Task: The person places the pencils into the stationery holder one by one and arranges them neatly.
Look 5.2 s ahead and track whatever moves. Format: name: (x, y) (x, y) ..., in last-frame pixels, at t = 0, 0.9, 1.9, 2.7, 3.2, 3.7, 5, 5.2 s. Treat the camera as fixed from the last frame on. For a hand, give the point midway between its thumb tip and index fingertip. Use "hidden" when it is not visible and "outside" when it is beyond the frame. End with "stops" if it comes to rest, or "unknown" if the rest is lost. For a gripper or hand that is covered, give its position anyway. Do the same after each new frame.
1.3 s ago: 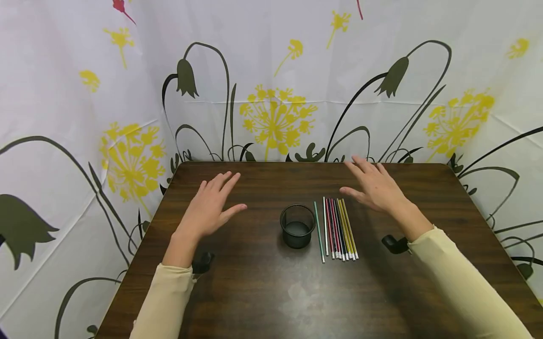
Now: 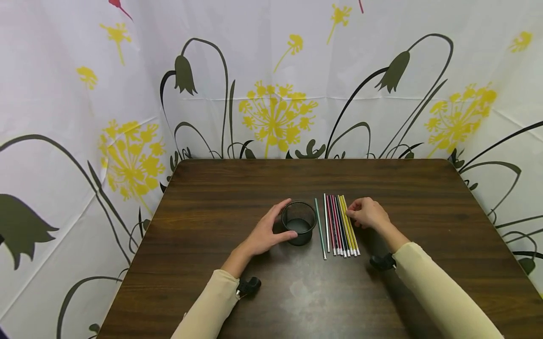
yellow pencil: (351, 225) (359, 228) (340, 188) (305, 211) (300, 214) (300, 208) stops
right hand: (336, 212) (342, 215) (331, 178) (295, 209) (290, 214) (290, 206) (287, 198) (288, 198)

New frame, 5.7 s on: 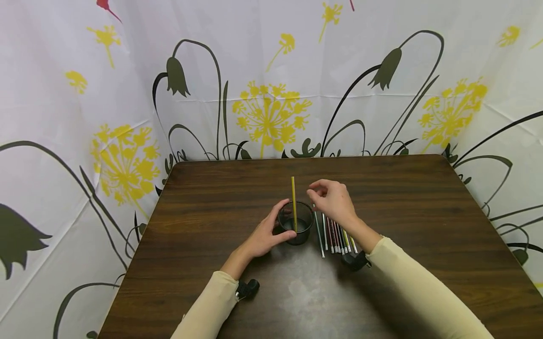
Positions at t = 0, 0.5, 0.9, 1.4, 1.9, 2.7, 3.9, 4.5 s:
yellow pencil: (348, 226) (348, 226) (347, 223) (353, 226) (354, 226) (337, 185) (304, 208) (302, 208)
right hand: (297, 190) (330, 201) (332, 210) (335, 213) (337, 212) (326, 176) (294, 207) (292, 205)

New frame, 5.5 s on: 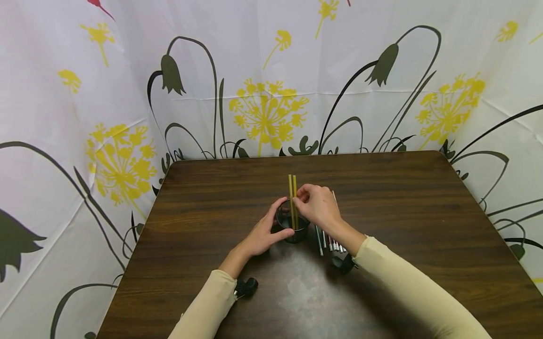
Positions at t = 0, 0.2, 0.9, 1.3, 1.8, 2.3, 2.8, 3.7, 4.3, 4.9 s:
yellow pencil: (340, 220) (340, 220) (340, 220) (340, 220) (340, 220) (340, 220) (343, 221) (348, 224) (345, 197) (309, 199)
right hand: (285, 198) (285, 197) (285, 196) (284, 198) (304, 192) (329, 207) (330, 209) (334, 211) (336, 185) (300, 196)

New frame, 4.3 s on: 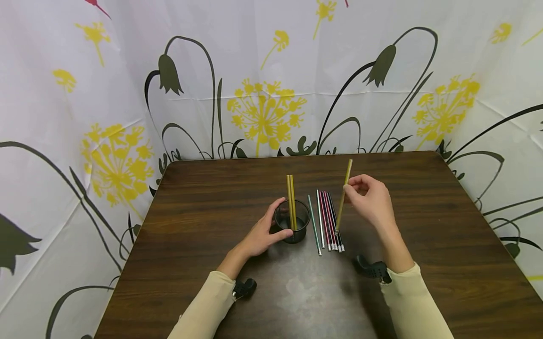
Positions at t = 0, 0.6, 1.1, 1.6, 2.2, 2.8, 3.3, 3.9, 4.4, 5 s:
yellow pencil: (344, 197) (308, 200) (292, 212) (291, 210) (289, 204) stops
right hand: (334, 186) (299, 196) (282, 211) (281, 207) (278, 201) (278, 198) (278, 198) (287, 192) (322, 203) (324, 207)

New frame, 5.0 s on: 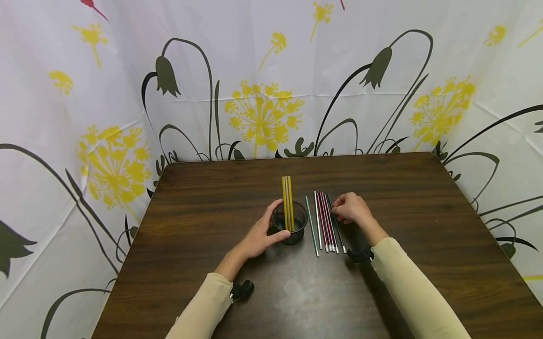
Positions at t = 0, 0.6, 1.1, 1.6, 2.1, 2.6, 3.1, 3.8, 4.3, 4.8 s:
black pencil: (337, 223) (341, 222) (338, 203) (323, 176) (301, 199) (295, 208) (295, 209) (295, 204) stops
right hand: (322, 208) (328, 210) (327, 190) (315, 166) (290, 192) (283, 205) (283, 208) (283, 202) stops

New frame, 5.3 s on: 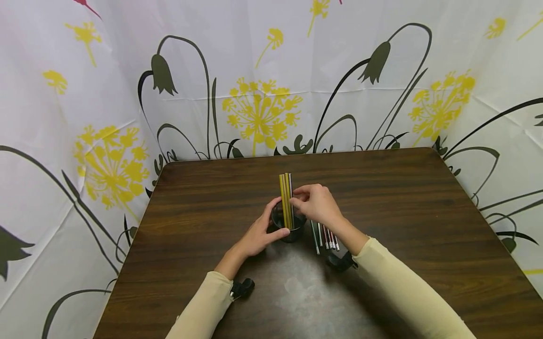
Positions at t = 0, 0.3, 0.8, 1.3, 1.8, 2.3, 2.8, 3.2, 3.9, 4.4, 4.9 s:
dark blue pencil: (331, 221) (331, 221) (331, 221) (339, 225) (340, 226) (343, 211) (319, 182) (299, 198) (296, 204) stops
right hand: (281, 196) (304, 191) (319, 207) (321, 210) (325, 210) (330, 195) (313, 175) (290, 193) (287, 200) (285, 198) (285, 195)

